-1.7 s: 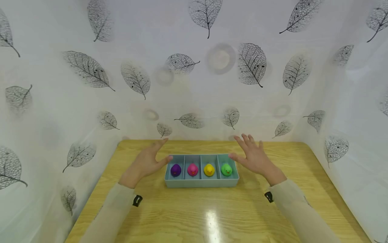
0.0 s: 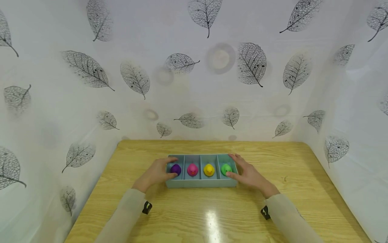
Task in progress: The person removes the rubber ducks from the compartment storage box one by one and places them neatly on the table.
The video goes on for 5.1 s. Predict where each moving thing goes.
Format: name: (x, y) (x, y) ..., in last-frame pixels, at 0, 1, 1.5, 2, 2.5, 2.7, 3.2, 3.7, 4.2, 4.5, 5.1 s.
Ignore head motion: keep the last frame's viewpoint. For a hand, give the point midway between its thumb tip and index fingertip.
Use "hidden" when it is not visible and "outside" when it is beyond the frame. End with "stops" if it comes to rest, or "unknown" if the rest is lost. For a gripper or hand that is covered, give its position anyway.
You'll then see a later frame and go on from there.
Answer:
purple rubber duck: (176, 169) (176, 169) (176, 170) (176, 170) (176, 170) (177, 170) (177, 166) (172, 157) (162, 154) (157, 154) (154, 160)
left hand: (177, 168) (176, 170) (177, 169) (177, 172) (178, 171) (178, 172) (178, 167) (173, 158) (163, 154) (158, 155) (153, 161)

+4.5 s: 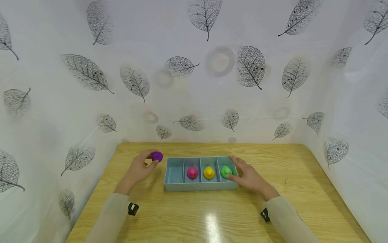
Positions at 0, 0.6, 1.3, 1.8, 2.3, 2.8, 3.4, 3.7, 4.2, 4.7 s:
purple rubber duck: (157, 157) (153, 162) (151, 169) (152, 173) stops
left hand: (158, 157) (153, 164) (151, 169) (152, 173) (153, 175) (152, 175) (152, 175) (152, 174) (156, 164) (169, 162)

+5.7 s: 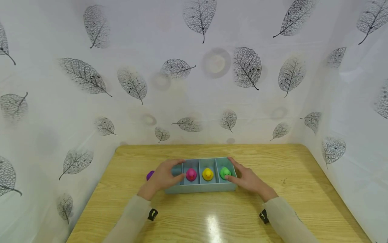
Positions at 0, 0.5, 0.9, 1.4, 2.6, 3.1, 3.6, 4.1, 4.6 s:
pink rubber duck: (191, 175) (191, 175) (191, 175) (191, 175) (191, 174) (192, 175) (191, 174) (189, 171) (186, 167)
left hand: (185, 169) (187, 169) (190, 172) (191, 173) (194, 174) (194, 175) (194, 175) (191, 173) (187, 166)

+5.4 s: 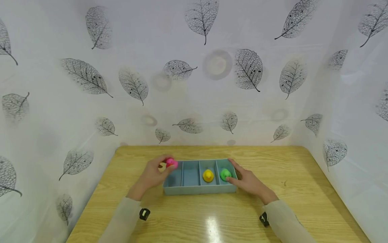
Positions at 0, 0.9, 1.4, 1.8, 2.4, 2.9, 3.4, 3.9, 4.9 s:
pink rubber duck: (172, 163) (154, 165) (146, 166) (141, 168) (140, 175) (139, 177) stops
left hand: (175, 164) (155, 165) (146, 166) (142, 168) (141, 173) (140, 176) (140, 177) (139, 177) (146, 164)

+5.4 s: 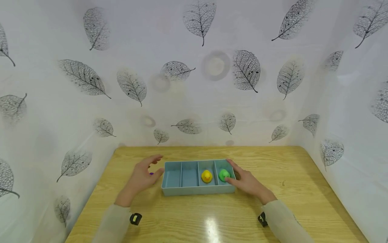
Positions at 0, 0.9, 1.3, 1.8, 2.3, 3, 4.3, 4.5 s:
left hand: (163, 163) (185, 167) (192, 167) (200, 170) (203, 171) (207, 174) stops

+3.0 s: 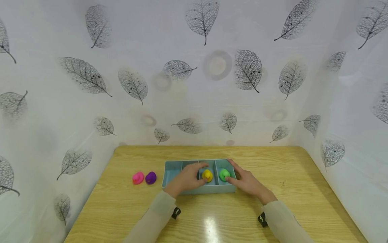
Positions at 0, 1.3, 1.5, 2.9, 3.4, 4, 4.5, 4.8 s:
yellow rubber duck: (207, 175) (208, 175) (208, 176) (208, 173) (203, 168) (194, 161) (180, 159) (171, 158)
left hand: (208, 173) (210, 175) (210, 175) (210, 174) (204, 167) (194, 160) (181, 159) (171, 157)

